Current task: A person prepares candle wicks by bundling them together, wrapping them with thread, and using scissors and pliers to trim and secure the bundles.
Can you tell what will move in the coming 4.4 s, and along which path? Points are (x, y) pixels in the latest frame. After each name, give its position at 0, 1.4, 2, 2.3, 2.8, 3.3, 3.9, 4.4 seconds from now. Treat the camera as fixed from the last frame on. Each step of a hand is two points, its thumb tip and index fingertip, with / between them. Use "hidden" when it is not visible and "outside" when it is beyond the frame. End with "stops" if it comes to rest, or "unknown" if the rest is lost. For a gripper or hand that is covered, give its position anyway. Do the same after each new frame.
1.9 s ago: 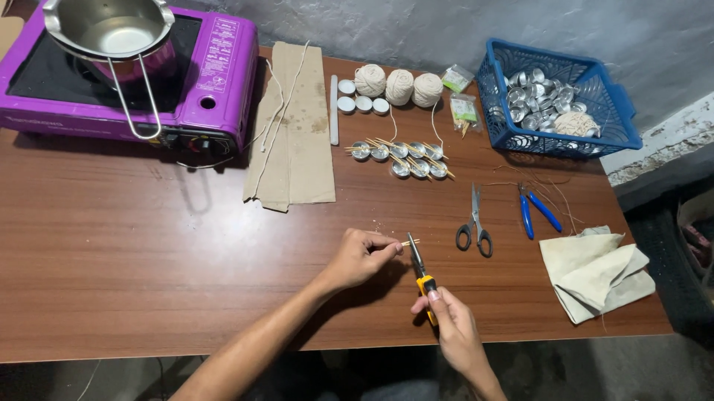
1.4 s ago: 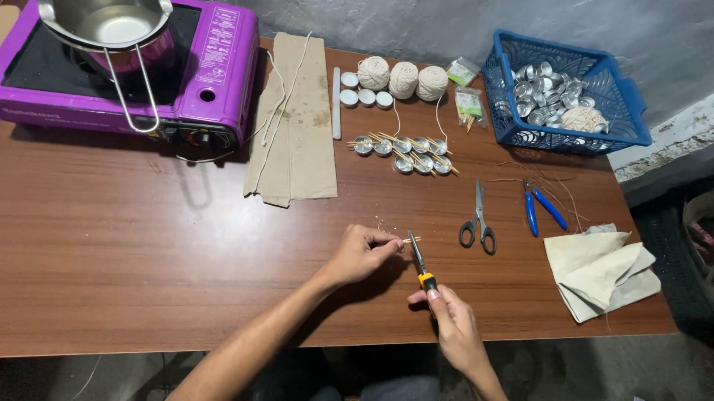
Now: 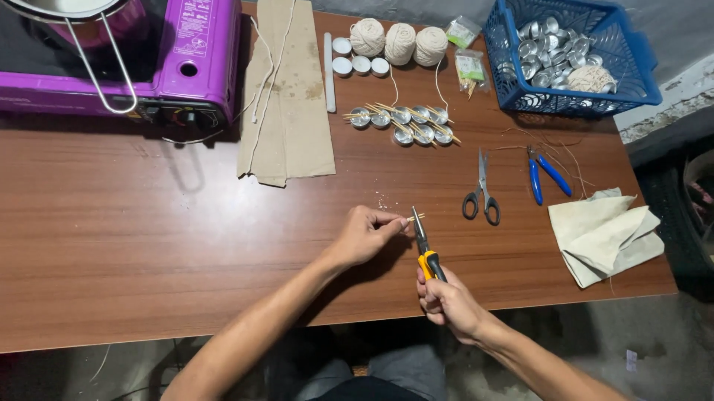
yellow and black needle-nose pliers: (427, 255) (447, 240) (474, 219) (478, 215) (450, 220) (448, 224) stops
left hand: (407, 221)/(415, 228) (392, 217)/(399, 218) (393, 225)/(402, 223) (393, 225)/(402, 225) (390, 222)/(398, 223) (393, 224)/(402, 226) stops
right hand: (427, 295)/(425, 281) (454, 279)/(431, 253) (470, 260)/(452, 223) (473, 256)/(469, 199) (466, 228)/(455, 203) (466, 227)/(452, 207) stops

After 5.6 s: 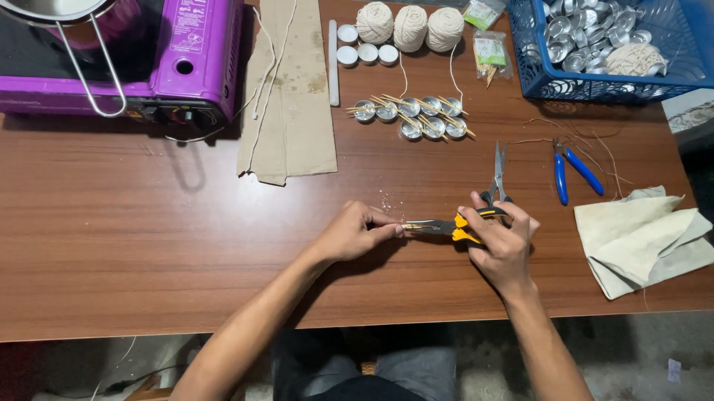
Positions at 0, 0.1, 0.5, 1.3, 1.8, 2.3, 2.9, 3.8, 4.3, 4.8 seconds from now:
yellow and black needle-nose pliers: (456, 227) (457, 225) (481, 226) (432, 241) (433, 242) (435, 254) (430, 256) (424, 257) (462, 232) (440, 213)
small thread-wrapped toothpick and wick bundle: (406, 226) (407, 224) (405, 210) (410, 222) (413, 218) (416, 225) (416, 229) (412, 228) (403, 222) (406, 230)
left hand: (400, 231)/(410, 229) (399, 230)/(409, 227) (396, 216)/(404, 218) (402, 227)/(405, 233) (410, 224)/(417, 222) (409, 228)/(414, 235) (411, 231)/(416, 237) (409, 228)/(413, 237) (395, 224)/(399, 232) (401, 229)/(407, 235)
right hand: (475, 226)/(464, 210) (474, 223)/(462, 207) (485, 256)/(485, 210) (439, 287)/(417, 254) (429, 271)/(425, 261) (426, 281)/(425, 276) (407, 278)/(412, 285) (408, 275)/(403, 279) (442, 250)/(436, 247) (412, 229)/(414, 220)

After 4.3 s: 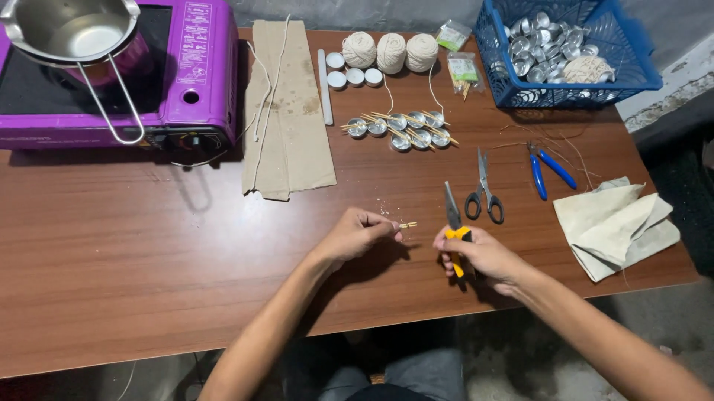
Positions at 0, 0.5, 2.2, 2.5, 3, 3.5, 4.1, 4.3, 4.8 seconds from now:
yellow and black needle-nose pliers: (457, 231) (435, 215) (463, 205) (454, 204) (422, 186) (446, 183) (457, 174) (463, 168) (456, 182)
small thread-wrapped toothpick and wick bundle: (404, 225) (406, 233) (434, 214) (420, 217) (392, 203) (384, 200) stops
left hand: (397, 227)/(401, 235) (402, 232)/(408, 237) outside (430, 275)/(423, 272) (387, 203)/(379, 220) (375, 198)/(367, 219) stops
right hand: (441, 249)/(435, 246) (411, 233)/(412, 225) (440, 217)/(442, 210) (429, 217)/(433, 213) (394, 204)/(401, 197) (432, 202)/(414, 182) (449, 189)/(427, 166) (448, 192)/(434, 151) (460, 190)/(435, 163)

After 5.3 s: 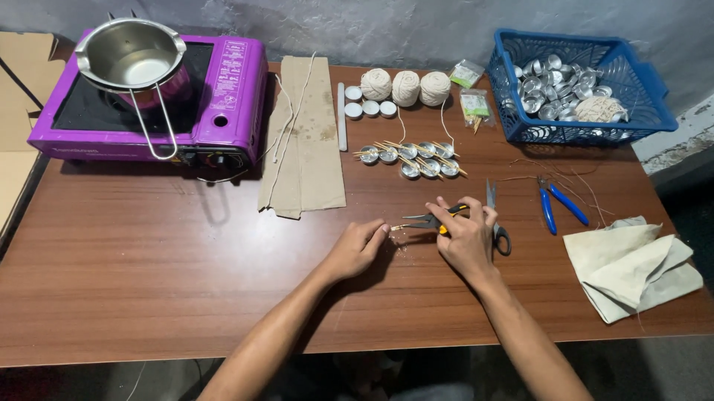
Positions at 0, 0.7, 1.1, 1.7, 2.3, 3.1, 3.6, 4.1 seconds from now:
right hand: (451, 232)/(430, 208) (447, 233)/(428, 214) (446, 234)/(429, 217) (448, 228)/(432, 218) (446, 231)/(429, 218) (446, 236)/(431, 223) stops

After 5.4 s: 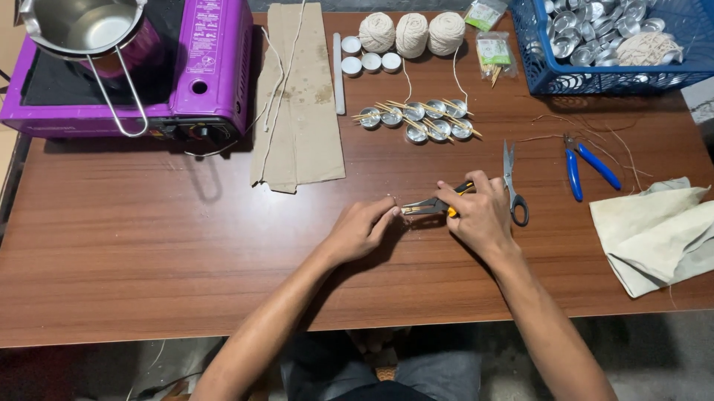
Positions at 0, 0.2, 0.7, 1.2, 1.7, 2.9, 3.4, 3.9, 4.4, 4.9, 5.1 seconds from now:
yellow and black needle-nose pliers: (446, 204) (446, 204) (444, 202) (446, 205) (462, 196) (480, 276) (481, 308) (483, 343) (429, 250) (422, 245) (418, 242)
small thread-wrapped toothpick and wick bundle: (404, 211) (404, 211) (403, 211) (404, 211) (407, 213) (405, 210) (402, 211) (399, 210) (388, 201) stops
left hand: (395, 214)/(390, 222) (395, 214)/(391, 222) (394, 211)/(387, 223) (395, 213)/(388, 225) (396, 217)/(390, 226) (393, 211)/(382, 227) (391, 214)/(384, 227) (389, 210)/(378, 228) (379, 202)/(369, 224) (383, 204)/(377, 223) (384, 205)/(380, 223)
right hand: (455, 209)/(442, 199) (455, 211)/(443, 199) (454, 204)/(438, 194) (452, 209)/(444, 201) (444, 202)/(442, 191) (468, 282)/(453, 271) unknown

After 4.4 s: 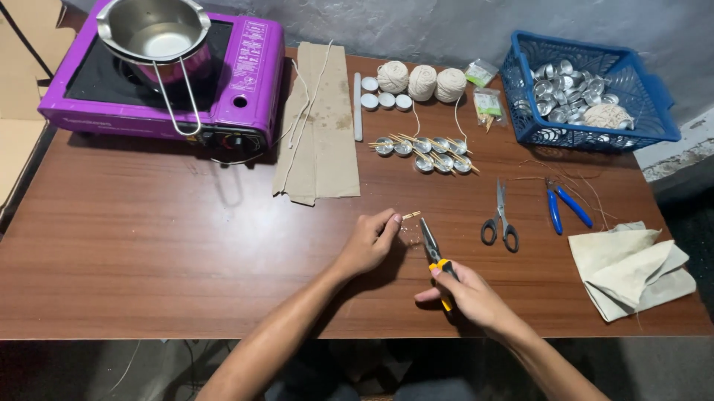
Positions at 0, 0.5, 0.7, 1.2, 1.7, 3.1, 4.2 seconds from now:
right hand: (431, 269)/(436, 281) (426, 266)/(426, 283) (422, 264)/(423, 284) (426, 263)/(434, 275) (433, 275)/(429, 270) (435, 283)/(420, 276) (433, 280)/(419, 273)

